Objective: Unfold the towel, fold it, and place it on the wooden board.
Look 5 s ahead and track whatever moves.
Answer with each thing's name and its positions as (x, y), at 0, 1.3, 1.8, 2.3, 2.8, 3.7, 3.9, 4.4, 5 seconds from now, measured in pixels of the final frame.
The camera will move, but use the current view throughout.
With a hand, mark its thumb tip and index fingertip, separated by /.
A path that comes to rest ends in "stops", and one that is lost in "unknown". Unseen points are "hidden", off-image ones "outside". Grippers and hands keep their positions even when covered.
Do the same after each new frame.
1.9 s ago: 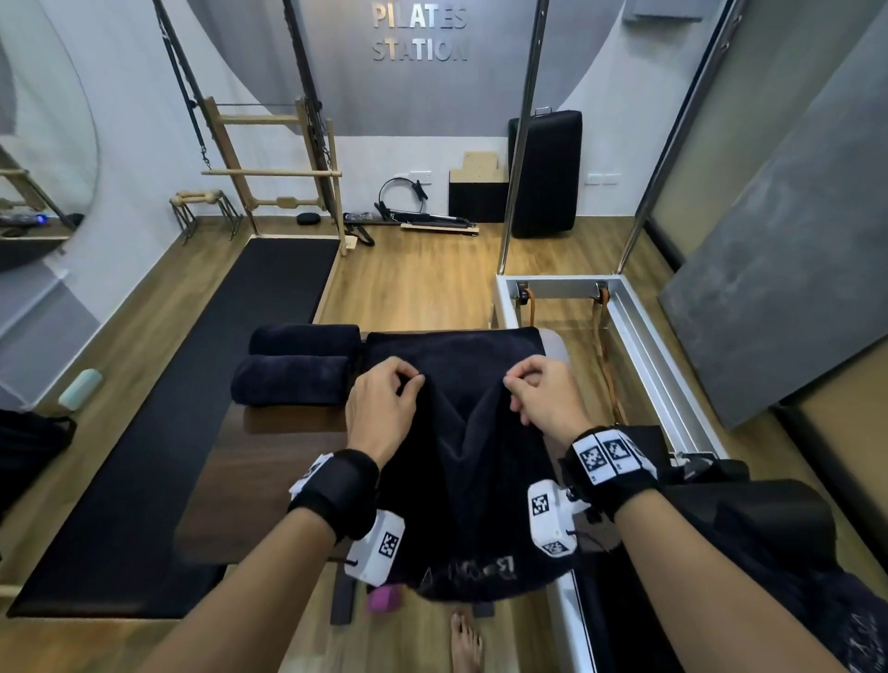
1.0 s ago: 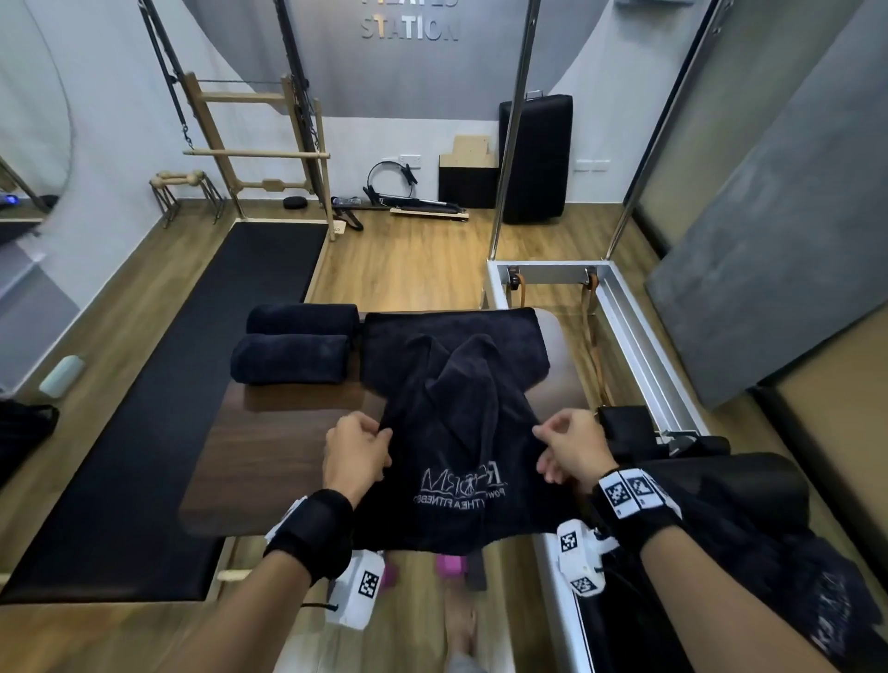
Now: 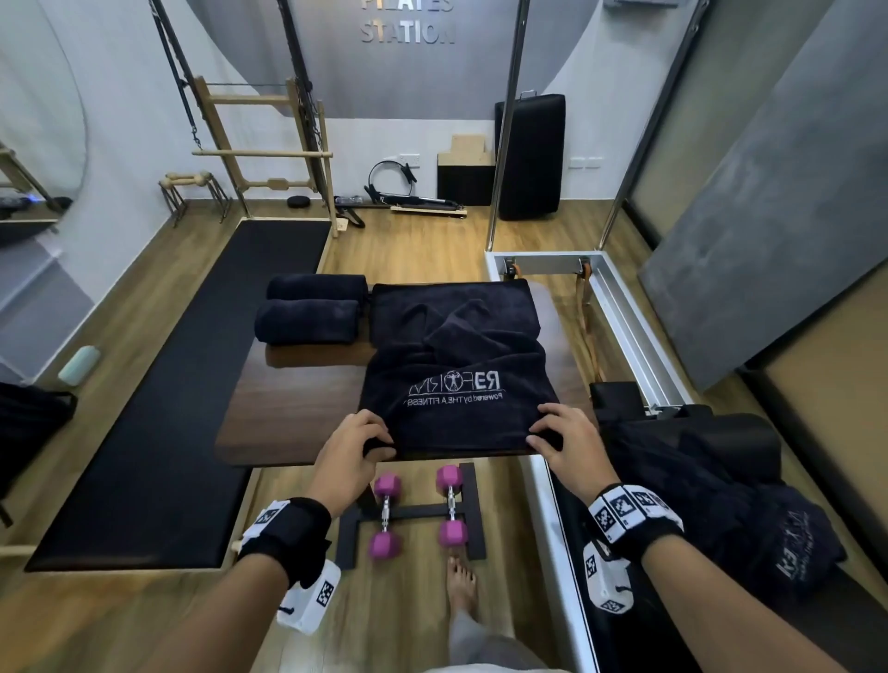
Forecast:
dark navy towel with white logo: (455, 372) (457, 331) (458, 329) (447, 269) (469, 281) (482, 327) (474, 347) (473, 248) (453, 363)
left hand: (391, 450)/(391, 447) (377, 289)/(387, 288) (379, 280)/(390, 281) (357, 234)/(353, 231) (333, 183)/(324, 189) (311, 213)/(314, 210) (322, 223)/(326, 223) (332, 232)/(338, 227) (392, 355)/(382, 375)
right hand: (528, 442)/(533, 433) (518, 286)/(516, 284) (526, 285)/(519, 275) (552, 224)/(552, 224) (619, 180)/(618, 181) (637, 193)/(644, 201) (621, 204)/(621, 213) (611, 231)/(604, 231) (548, 357)/(547, 366)

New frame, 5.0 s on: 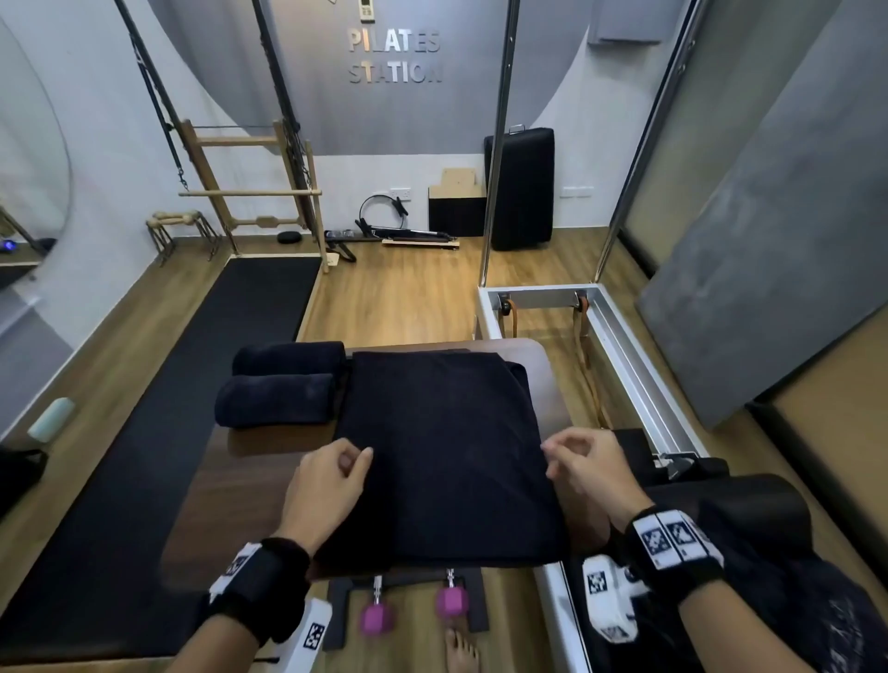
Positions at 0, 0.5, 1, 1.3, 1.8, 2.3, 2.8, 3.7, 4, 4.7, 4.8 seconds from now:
dark navy towel with white logo: (441, 455) (443, 460) (444, 454) (442, 454) (437, 450) (443, 471) (447, 483) (456, 451) (446, 457) (448, 469) (448, 471)
left hand: (369, 449)/(358, 474) (456, 435)/(432, 371) (456, 437)/(433, 373) (454, 433)/(430, 375) (419, 555)/(410, 481) (342, 583)/(366, 551) (340, 506)/(351, 508) (438, 418)/(430, 427) (457, 457)/(442, 461) (443, 591)/(434, 519) (422, 594)/(429, 531)
right hand: (550, 445)/(549, 458) (525, 375)/(516, 365) (520, 354)/(530, 366) (527, 366)/(533, 370) (494, 519)/(490, 492) (553, 576)/(515, 544) (540, 514)/(533, 513) (520, 405)/(518, 406) (524, 432)/(519, 435) (490, 610)/(479, 560) (492, 610)/(482, 559)

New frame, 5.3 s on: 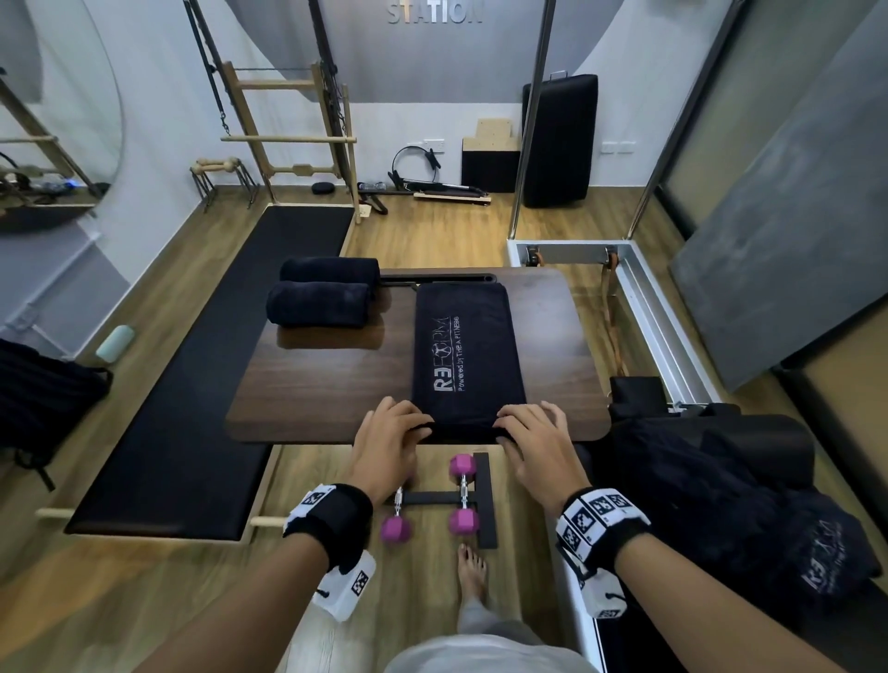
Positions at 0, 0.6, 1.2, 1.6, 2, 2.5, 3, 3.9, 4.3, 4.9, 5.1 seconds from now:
dark navy towel with white logo: (466, 361) (466, 358) (467, 355) (467, 348) (467, 347) (464, 338) (464, 335) (466, 309) (472, 301) (472, 305) (470, 308)
left hand: (421, 428)/(432, 423) (434, 409)/(419, 398) (450, 397)/(440, 389) (444, 399)/(450, 390) (438, 386)/(448, 379) (453, 372)/(447, 363) (461, 363)/(447, 334) (438, 298)/(437, 284) (453, 267)/(430, 290) (444, 279)/(423, 289) (442, 279)/(422, 284)
right hand: (507, 442)/(498, 430) (498, 411)/(496, 407) (496, 404)/(480, 404) (491, 386)/(486, 377) (486, 396)/(480, 380) (484, 357)/(478, 346) (480, 344)/(475, 344) (482, 300)/(482, 290) (488, 285)/(500, 284) (489, 285)/(509, 296) (490, 290)/(504, 296)

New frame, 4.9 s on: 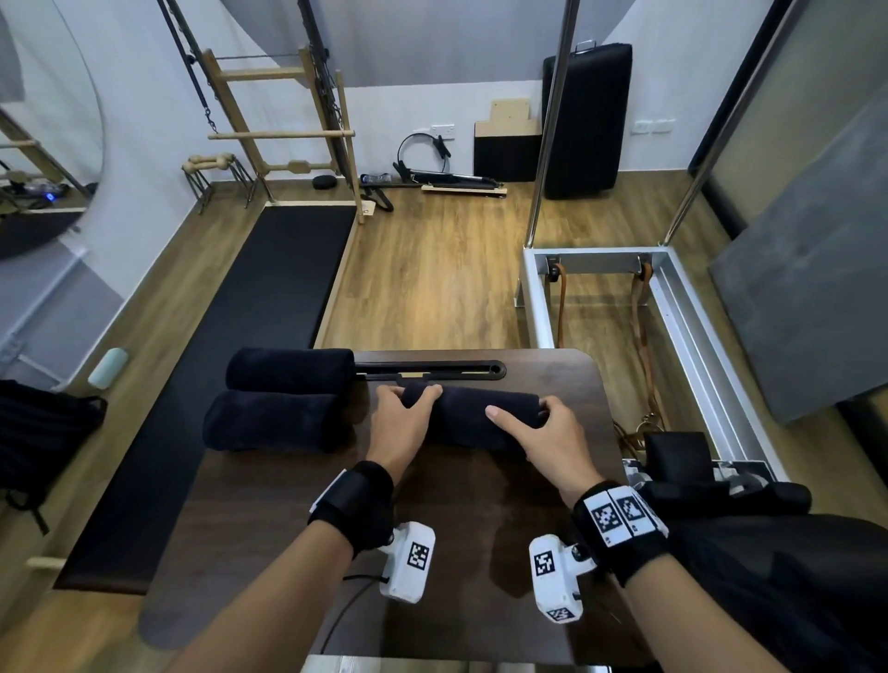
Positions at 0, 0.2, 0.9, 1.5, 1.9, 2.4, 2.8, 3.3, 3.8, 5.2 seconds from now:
dark navy towel with white logo: (472, 418) (469, 426) (283, 484) (274, 471) (275, 470) (263, 474) stops
left hand: (435, 386)/(409, 393) (430, 395)/(405, 395) (213, 464)/(200, 468) (196, 459)/(210, 455) (197, 462)/(212, 461) (160, 470)/(177, 474) (239, 510)/(244, 536) (565, 606)/(549, 623) outside outside
right hand: (492, 411)/(521, 411) (494, 420)/(514, 416) (329, 462)/(325, 464) (313, 464)/(323, 464) (313, 464)/(328, 466) (303, 474)/(339, 472) (365, 514)/(372, 523) (593, 647)/(582, 645) outside outside

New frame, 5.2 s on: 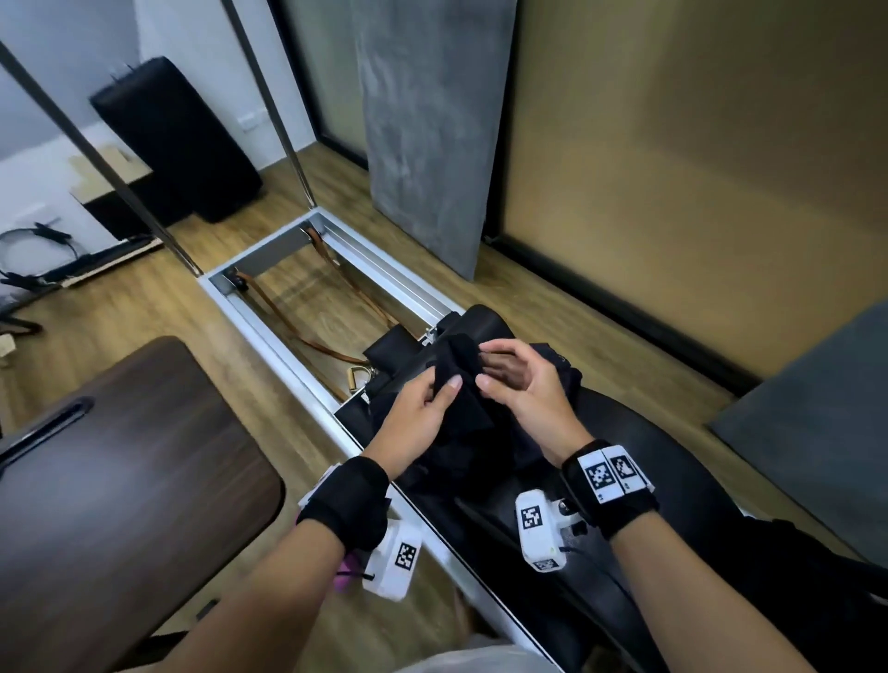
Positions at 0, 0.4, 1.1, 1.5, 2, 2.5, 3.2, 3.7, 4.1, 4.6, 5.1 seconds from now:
dark navy towel with white logo: (469, 409) (408, 488) outside outside outside outside outside (70, 617) (115, 527) (149, 527) (149, 527)
left hand: (459, 377)/(470, 373) (345, 447)/(362, 465) outside outside outside outside outside outside outside outside outside
right hand: (480, 380)/(483, 354) (387, 508)/(371, 479) outside outside outside (57, 634)/(66, 647) (75, 576)/(81, 565) (105, 384)/(113, 385) (123, 342)/(127, 343) (155, 364)/(165, 333) (153, 465)/(151, 465)

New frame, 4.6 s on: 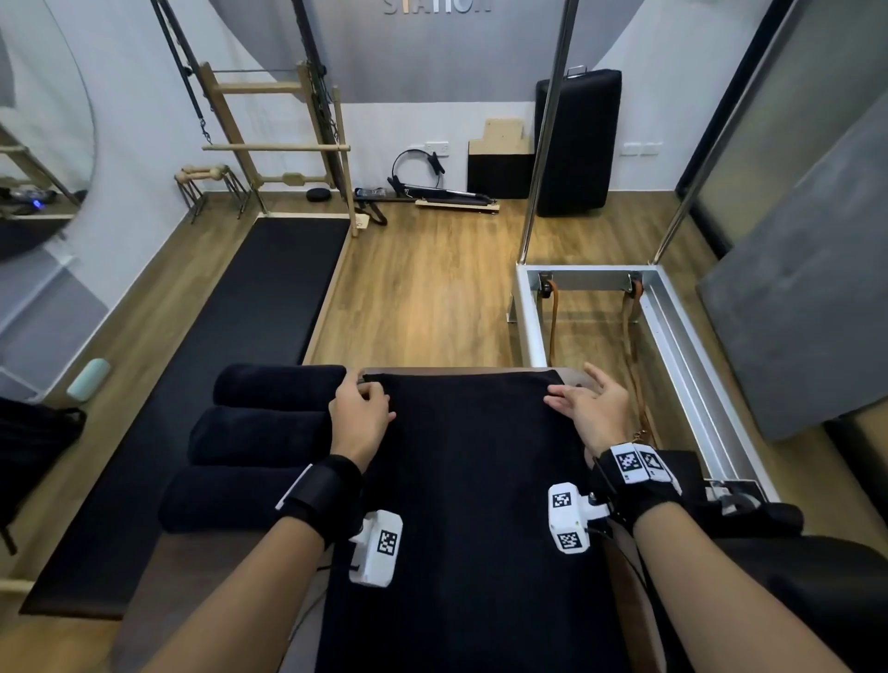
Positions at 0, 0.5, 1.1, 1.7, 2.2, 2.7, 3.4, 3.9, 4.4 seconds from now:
dark navy towel with white logo: (469, 520) (469, 520) (472, 548) (470, 528) (469, 521) (464, 517) (473, 506) (467, 497) (468, 456)
left hand: (370, 386)/(360, 368) (383, 542)/(383, 549) (371, 654)/(363, 661) (423, 446)/(421, 453) (387, 551)/(372, 540) (347, 570)/(345, 572) outside (331, 618)/(342, 625) (335, 413)/(342, 409)
right hand: (567, 395)/(585, 368) (566, 531)/(559, 524) (592, 663)/outside (517, 441)/(522, 452) (550, 537)/(561, 532) (581, 576)/(590, 578) outside/(567, 653) (626, 670)/(612, 659) (605, 401)/(600, 400)

